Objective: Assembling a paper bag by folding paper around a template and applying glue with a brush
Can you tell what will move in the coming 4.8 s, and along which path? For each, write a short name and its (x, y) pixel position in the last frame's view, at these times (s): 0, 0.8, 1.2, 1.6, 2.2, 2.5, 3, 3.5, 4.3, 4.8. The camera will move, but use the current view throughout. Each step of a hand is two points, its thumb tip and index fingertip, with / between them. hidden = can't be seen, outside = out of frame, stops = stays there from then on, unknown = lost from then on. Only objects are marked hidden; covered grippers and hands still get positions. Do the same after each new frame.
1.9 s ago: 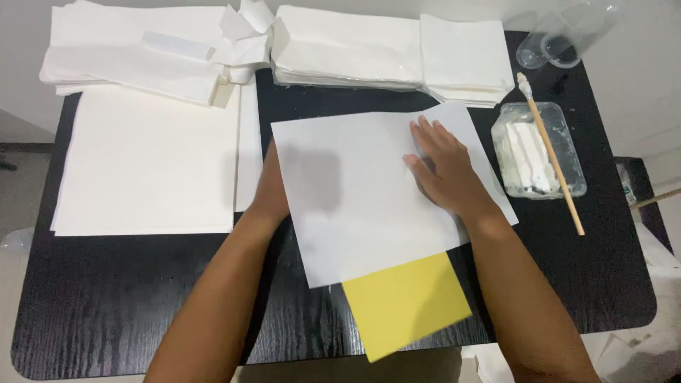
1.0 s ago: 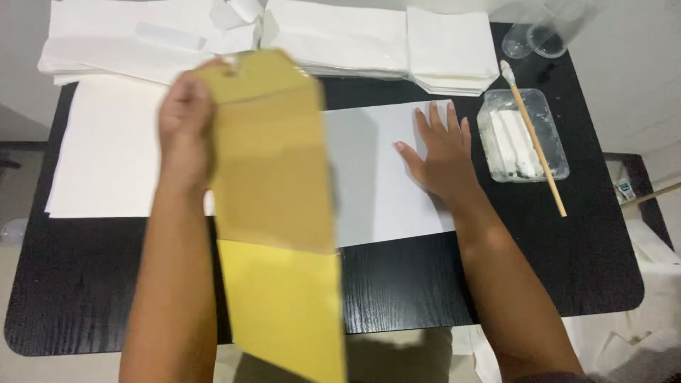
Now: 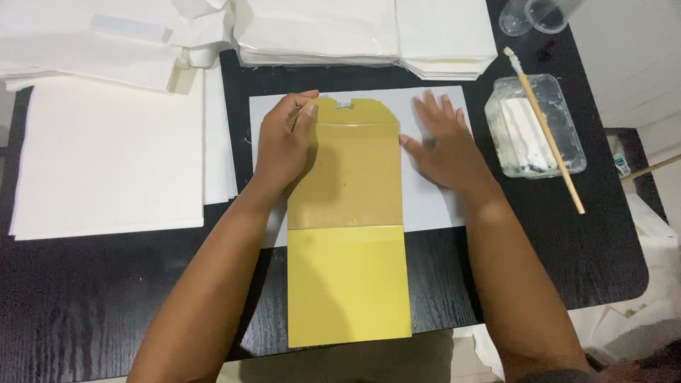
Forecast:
yellow cardboard template: (347, 218) (362, 219) (370, 222) (370, 222) (376, 223) stops
left hand: (309, 102)/(320, 108) (330, 108)/(329, 116) (329, 110)/(329, 120) (325, 114)/(327, 130) (332, 121)/(330, 133) (353, 145)/(331, 128) (355, 146)/(334, 129) (350, 145)/(366, 115) (366, 163)/(365, 129) (369, 169)/(363, 128)
right hand: (403, 132)/(418, 95) (413, 131)/(415, 97) (417, 126)/(416, 97) (416, 126)/(416, 98) (411, 130)/(416, 98) (409, 130)/(415, 98) (411, 131)/(414, 98) (410, 132)/(413, 98) (416, 123)/(439, 100) (449, 145)/(481, 111)

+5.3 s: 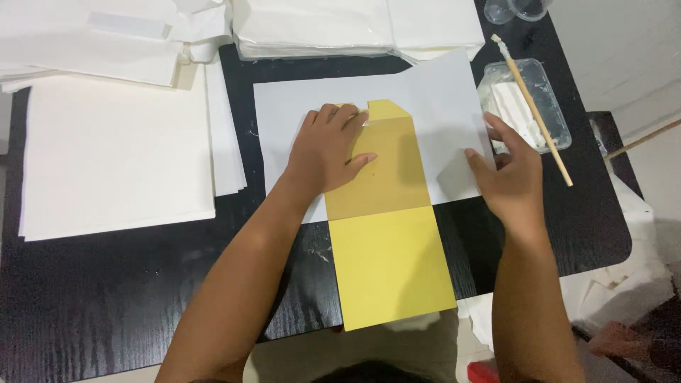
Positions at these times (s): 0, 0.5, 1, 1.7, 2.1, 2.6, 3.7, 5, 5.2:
white paper sheet: (372, 143) (357, 144) (341, 144) (353, 146) (366, 153) (368, 153) (368, 155) (364, 152) (362, 153)
left hand: (371, 155)/(364, 117) (372, 157)/(363, 118) (345, 141)/(356, 100) (371, 161)/(366, 121) (383, 169)/(380, 130) (429, 202)/(440, 177) (439, 145)/(428, 107) (411, 247)/(413, 217) (409, 248)/(411, 218)
right hand: (473, 152)/(488, 116) (431, 132)/(430, 92) (370, 158)/(360, 117) (404, 229)/(421, 194) (419, 233)/(438, 206) (421, 234)/(435, 208) (426, 234)/(440, 204) (381, 144)/(392, 112) (373, 122)/(387, 89)

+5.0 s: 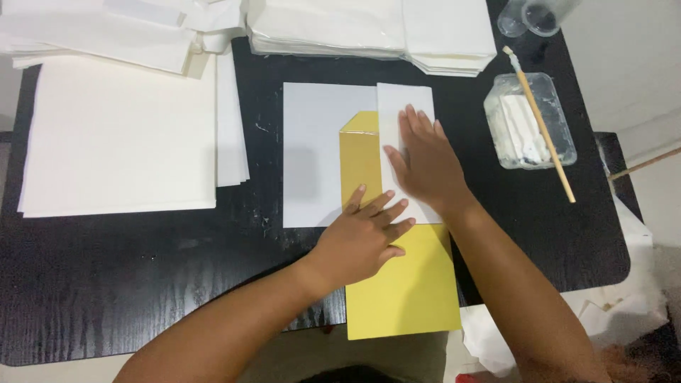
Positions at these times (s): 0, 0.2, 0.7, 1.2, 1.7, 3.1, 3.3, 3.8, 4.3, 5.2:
white paper sheet: (367, 154) (366, 155) (365, 153) (366, 155) (368, 154) (390, 154) stops
left hand: (407, 253)/(411, 223) (406, 253)/(410, 224) (393, 221)/(385, 197) (327, 165)/(299, 125) (323, 155)/(306, 93) (354, 122)/(349, 148) (389, 134)/(374, 157) (383, 157)/(375, 169) (393, 172)/(389, 133) (390, 175)/(377, 137)
right hand: (385, 148)/(399, 116) (378, 125)/(395, 94) (379, 121)/(395, 90) (379, 120)/(396, 92) (381, 119)/(397, 94) (383, 119)/(399, 94) (387, 122)/(399, 94) (397, 119)/(397, 92) (402, 111)/(403, 87) (327, 116)/(334, 94)

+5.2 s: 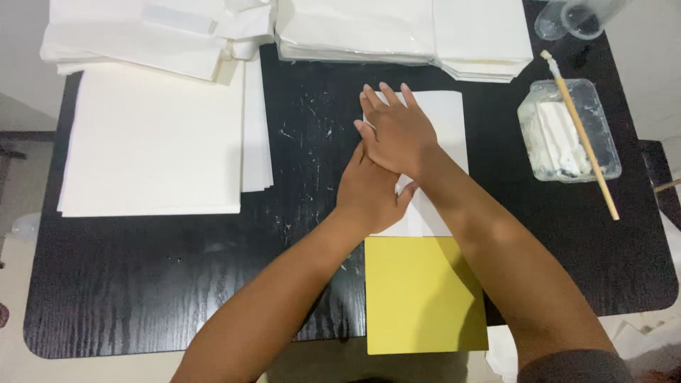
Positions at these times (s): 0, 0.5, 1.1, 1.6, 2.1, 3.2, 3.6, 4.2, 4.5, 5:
white paper sheet: (417, 162) (416, 161) (446, 171) (447, 171) (448, 170) (450, 172) (451, 169) (438, 169) (420, 167) (420, 167)
left hand: (416, 185)/(404, 145) (414, 188)/(411, 142) (451, 193)/(442, 146) (432, 168)/(403, 125) (454, 245)/(416, 192) (470, 224)/(463, 160) (472, 215)/(463, 161) (367, 225)/(382, 198) (420, 206)/(415, 189) (461, 223)/(458, 191)
right hand: (353, 122)/(360, 100) (415, 182)/(423, 141) (452, 264)/(448, 227) (454, 263)/(450, 228) (453, 263)/(464, 218) (455, 262)/(453, 236) (456, 262)/(452, 242) (455, 262)/(459, 219) (453, 260)/(460, 217) (629, 190)/(613, 197)

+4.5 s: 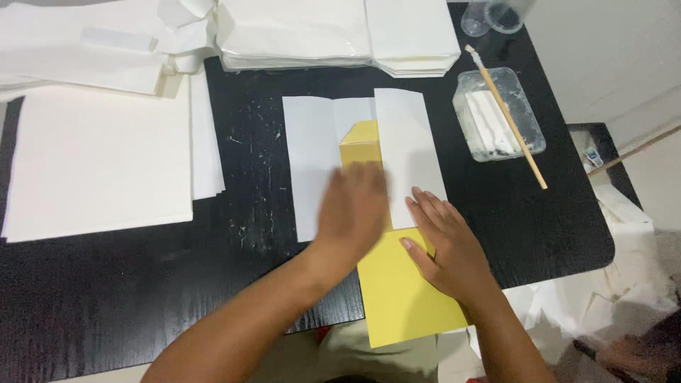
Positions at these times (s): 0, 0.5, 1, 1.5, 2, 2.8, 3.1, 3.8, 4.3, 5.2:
wooden glue brush: (507, 117) (507, 117) (504, 116) (638, 82) (631, 74) (623, 79) (624, 80) (618, 84) (597, 89) (389, 129)
left hand: (369, 195)/(363, 180) (409, 208)/(402, 178) (408, 206)/(401, 177) (410, 207)/(404, 176) (412, 204)/(411, 174) (406, 201)/(404, 167) (405, 204)/(403, 167) (406, 203)/(402, 165) (406, 202)/(403, 165) (323, 180)/(337, 166)
right hand: (403, 242)/(405, 201) (541, 158)/(531, 167) (523, 115)/(489, 113) (640, 78)/(622, 80) (563, 79)/(574, 73) (560, 81)/(573, 75) (561, 81)/(575, 75) (573, 77)/(583, 76) (592, 76)/(595, 79) (315, 178)/(328, 164)

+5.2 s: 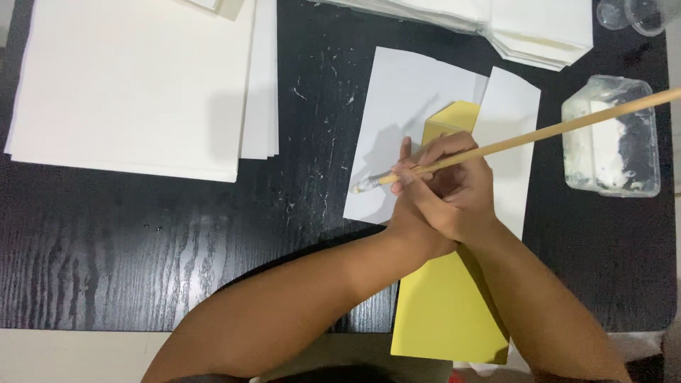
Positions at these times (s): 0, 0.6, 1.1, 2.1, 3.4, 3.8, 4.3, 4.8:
wooden glue brush: (527, 138) (520, 142) (519, 143) (509, 122) outside outside outside (448, 56)
left hand: (395, 169)/(415, 156) (409, 162)/(422, 164) (407, 164)/(441, 136) (378, 222)/(366, 201) (485, 219)/(495, 171) (482, 219)/(494, 171) (482, 221)/(493, 171) (469, 223)/(447, 200)
right hand: (401, 174)/(425, 161) (403, 179)/(427, 167) (398, 176)/(421, 166) (407, 179)/(430, 166) outside outside outside (390, 110)/(401, 72)

